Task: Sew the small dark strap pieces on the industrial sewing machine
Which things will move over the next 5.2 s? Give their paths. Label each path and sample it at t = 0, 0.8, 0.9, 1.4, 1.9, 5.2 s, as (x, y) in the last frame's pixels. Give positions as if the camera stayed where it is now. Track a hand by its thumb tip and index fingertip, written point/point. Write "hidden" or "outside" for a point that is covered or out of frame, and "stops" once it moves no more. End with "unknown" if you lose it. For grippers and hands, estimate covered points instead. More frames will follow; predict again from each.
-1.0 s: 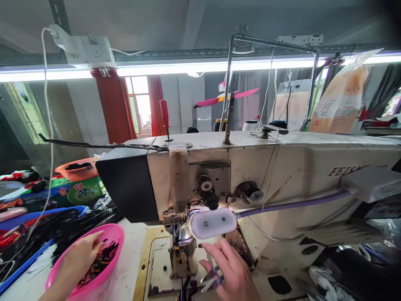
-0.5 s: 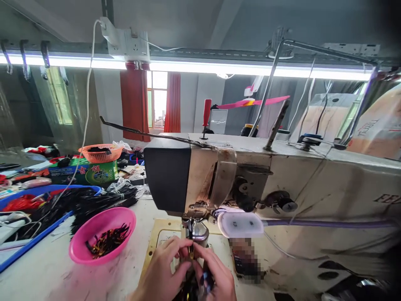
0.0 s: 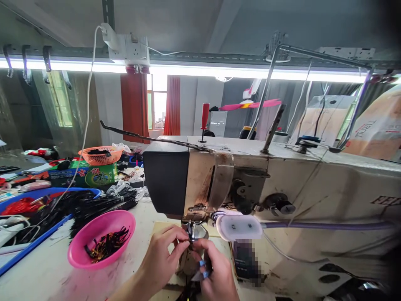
small metal thread snips: (203, 267) (195, 260) (194, 261) (191, 272) (200, 278) hidden
left hand: (184, 239)/(189, 245) (183, 234)/(190, 237) (184, 235)/(187, 236) (183, 235)/(191, 239) (185, 245)/(196, 243) (193, 212)/(193, 214)
right hand: (201, 260)/(192, 248) (202, 258)/(190, 246) (205, 256)/(194, 250) (199, 252)/(189, 243) (198, 254)/(192, 243) (194, 249)/(189, 242)

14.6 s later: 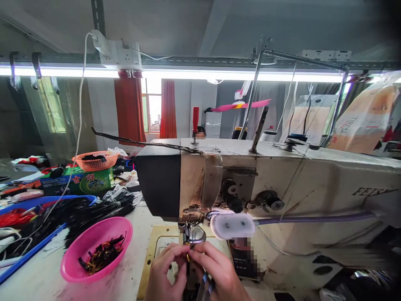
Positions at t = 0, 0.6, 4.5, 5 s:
small metal thread snips: (204, 286) (204, 275) hidden hidden
small black and yellow strap piece: (189, 253) (190, 244) (188, 240) (188, 236)
left hand: (182, 263)/(190, 250) (183, 249)/(192, 238) (179, 242)/(186, 239) (178, 240)/(187, 239)
right hand: (199, 266)/(186, 254) (196, 257)/(187, 250) unknown

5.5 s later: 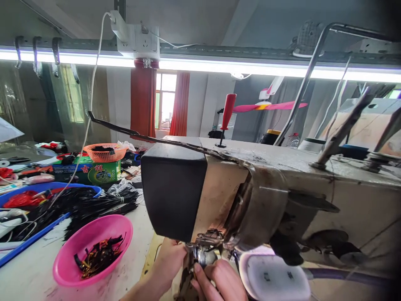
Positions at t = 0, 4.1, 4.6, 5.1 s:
left hand: (199, 236)/(199, 246) (179, 267)/(193, 264) unknown

